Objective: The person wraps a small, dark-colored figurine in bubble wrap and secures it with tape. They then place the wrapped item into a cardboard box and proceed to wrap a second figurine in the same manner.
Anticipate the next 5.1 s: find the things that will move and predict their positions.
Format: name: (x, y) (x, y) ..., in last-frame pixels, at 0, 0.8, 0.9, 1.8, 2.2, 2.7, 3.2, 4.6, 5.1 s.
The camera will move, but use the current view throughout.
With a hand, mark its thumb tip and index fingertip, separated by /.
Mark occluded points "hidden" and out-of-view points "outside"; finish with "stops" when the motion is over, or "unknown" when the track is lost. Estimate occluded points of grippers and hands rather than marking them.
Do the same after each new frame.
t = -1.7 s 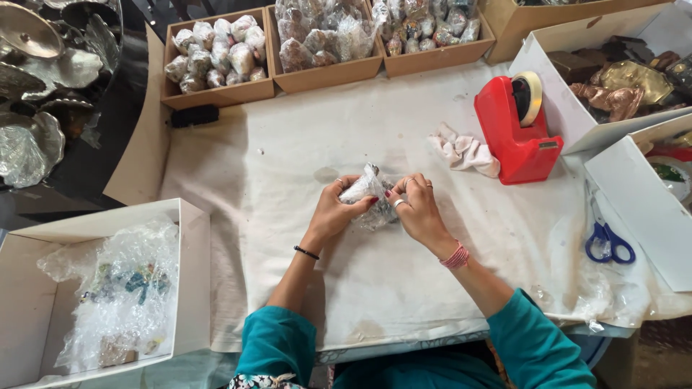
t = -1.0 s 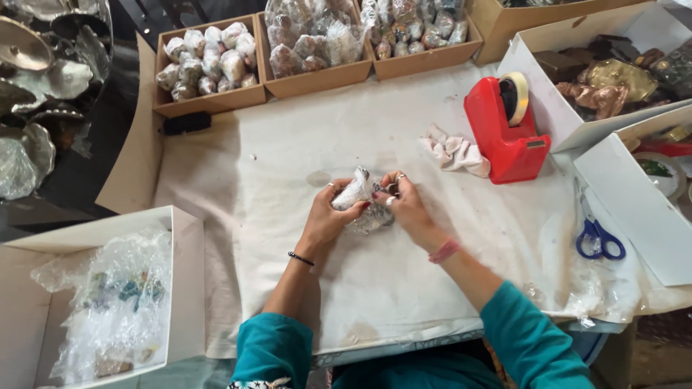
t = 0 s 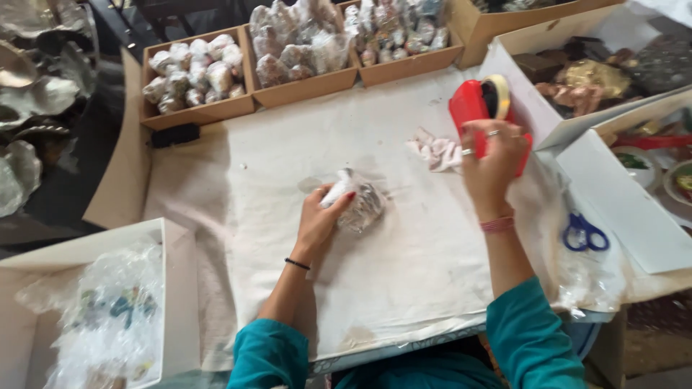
bubble-wrapped figurine: (356, 203) (351, 195) (352, 195) (353, 196) (349, 195) (349, 192) (349, 190) (365, 177) (368, 178)
strip of clear tape: hidden (519, 123) (518, 131) (507, 174) (362, 198) (354, 196) (356, 203) hidden hidden
left hand: (354, 197)/(350, 190) (346, 191)/(338, 184) (346, 190)/(338, 183) (345, 186)/(339, 182) (346, 188)/(340, 184) (345, 186)/(339, 179) (343, 187)/(338, 178) (359, 197)/(335, 165) (351, 196)/(338, 180)
right hand: (466, 131)/(468, 128) (538, 136)/(531, 137) (537, 144)/(531, 148) (513, 163)/(513, 168) (368, 198)/(368, 199) (359, 191)/(359, 194) (358, 203)/(381, 205) (387, 182)/(376, 169) (369, 200)/(375, 168)

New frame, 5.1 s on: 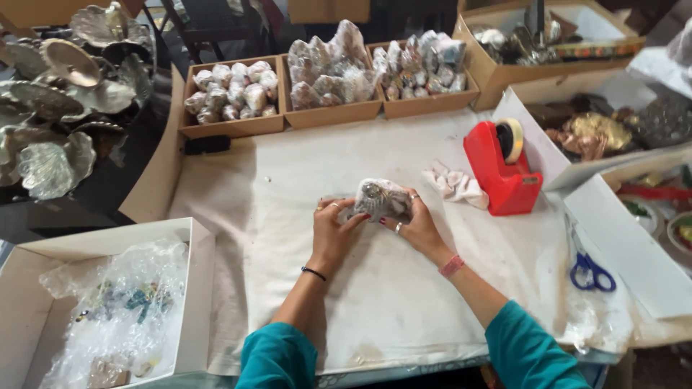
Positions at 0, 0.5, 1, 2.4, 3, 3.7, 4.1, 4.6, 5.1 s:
bubble-wrapped figurine: (383, 201) (371, 192) (404, 126) (470, 100) stops
dark metal animal figurine: hidden hidden hidden hidden hidden hidden (528, 23) outside (357, 172)
left hand: (367, 215)/(356, 200) (359, 210)/(351, 194) (370, 213)/(341, 179) (371, 210)/(348, 179) (368, 211)/(347, 179) (371, 214)/(353, 184) (372, 213)/(357, 187) (366, 215)/(352, 190) (367, 215)/(331, 181)
right hand: (383, 221)/(390, 192) (368, 210)/(384, 171) (408, 138)/(416, 114) (486, 102)/(496, 85) (554, 81)/(553, 76) (523, 45)/(552, 22) (532, 46)/(540, 38) (512, 9)/outside (372, 178)/(365, 166)

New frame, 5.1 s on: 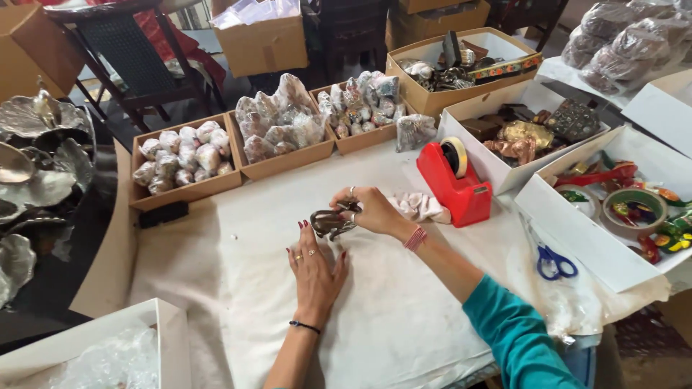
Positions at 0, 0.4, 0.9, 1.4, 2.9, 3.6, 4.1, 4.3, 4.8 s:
dark metal animal figurine: (333, 221) (359, 194) (359, 194) (373, 180) (354, 208) (349, 214) (348, 216) (349, 213) (356, 212)
clear bubble wrap sheet: (108, 362) (108, 362) (108, 362) (108, 362) (108, 362) (108, 362) (125, 349) (182, 273) (358, 217)
left hand: (345, 252)/(303, 226) (341, 258)/(309, 230) (341, 257)/(305, 227) (373, 215)/(330, 174) (297, 204)/(320, 199) (150, 288)/(114, 277) (82, 328)/(74, 332) (119, 271)/(116, 276) (334, 174)/(322, 176)
right hand: (342, 215)/(334, 205) (370, 191)/(355, 184) (405, 176)/(392, 196) (393, 179)/(383, 200) (348, 229)/(356, 206) (350, 229)/(360, 201) (350, 230)/(358, 201) (352, 228)/(360, 201) (358, 271)/(371, 210)

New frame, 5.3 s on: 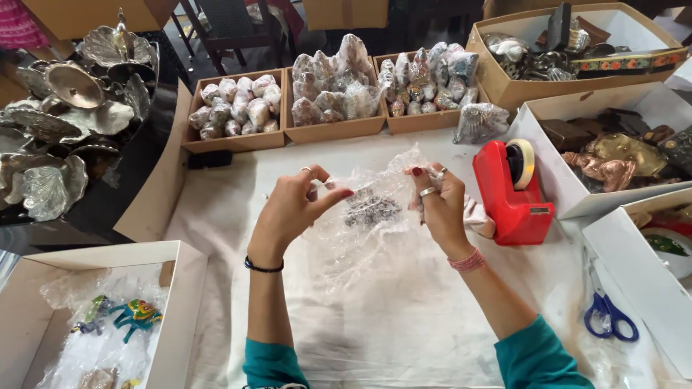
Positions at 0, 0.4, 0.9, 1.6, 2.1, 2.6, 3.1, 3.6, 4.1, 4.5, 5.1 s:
dark metal animal figurine: (371, 210) (371, 210) (371, 210) (371, 210) (371, 210) (371, 210) (374, 201) (380, 199) (457, 148) (389, 191) (382, 193)
clear bubble wrap sheet: (368, 221) (381, 199) (367, 192) (353, 220) (314, 250) (359, 266) (350, 259) (353, 262) (363, 240) (363, 221) (360, 235)
left hand: (345, 188)/(327, 188) (318, 214)/(306, 215) (279, 172)/(283, 175) (258, 193)/(256, 195) (237, 216)/(235, 218) (355, 244)/(350, 219) (374, 271)/(361, 229) (375, 277)/(357, 210) (404, 255)/(386, 200) (402, 225)/(354, 191) (353, 262)/(308, 218)
right hand: (417, 168)/(409, 174) (457, 153)/(448, 162) (447, 172)/(448, 160) (419, 192)/(417, 187) (428, 213)/(407, 199) (411, 223)/(418, 218) (382, 209)/(382, 175) (384, 215)/(383, 191) (443, 162)/(448, 158) (387, 205)/(401, 200) (390, 205)/(402, 187)

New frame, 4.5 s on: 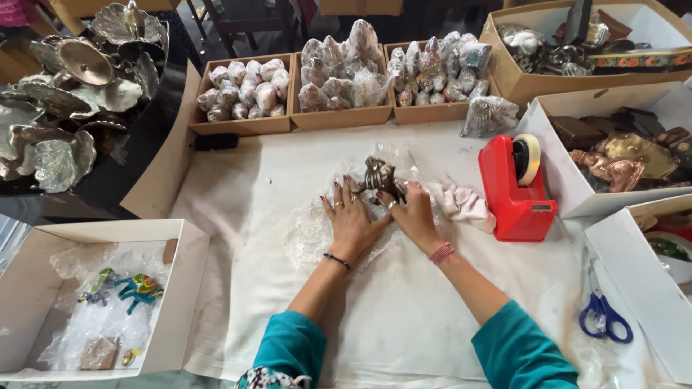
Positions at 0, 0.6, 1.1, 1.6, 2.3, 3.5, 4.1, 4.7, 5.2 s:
dark metal animal figurine: (381, 179) (377, 181) (322, 210) (322, 214) (330, 214) (338, 211) (353, 223) (365, 217) (334, 211)
clear bubble wrap sheet: (357, 211) (352, 223) (359, 219) (366, 218) (366, 218) (361, 216) (382, 203) (379, 207) (366, 209)
left hand: (395, 216)/(349, 180) (344, 250)/(302, 204) (346, 249)/(299, 203) (343, 249)/(303, 204) (343, 248)/(305, 203) (292, 223)/(292, 234) (348, 198)/(347, 196) (352, 212)/(356, 199) (355, 218)/(331, 160)
right hand: (380, 195)/(395, 191) (384, 195)/(396, 178) (331, 226)/(345, 207) (328, 230)/(343, 202) (341, 237)/(348, 209) (344, 238)/(353, 222) (342, 239)/(336, 221) (392, 195)/(419, 171) (372, 175)/(367, 171)

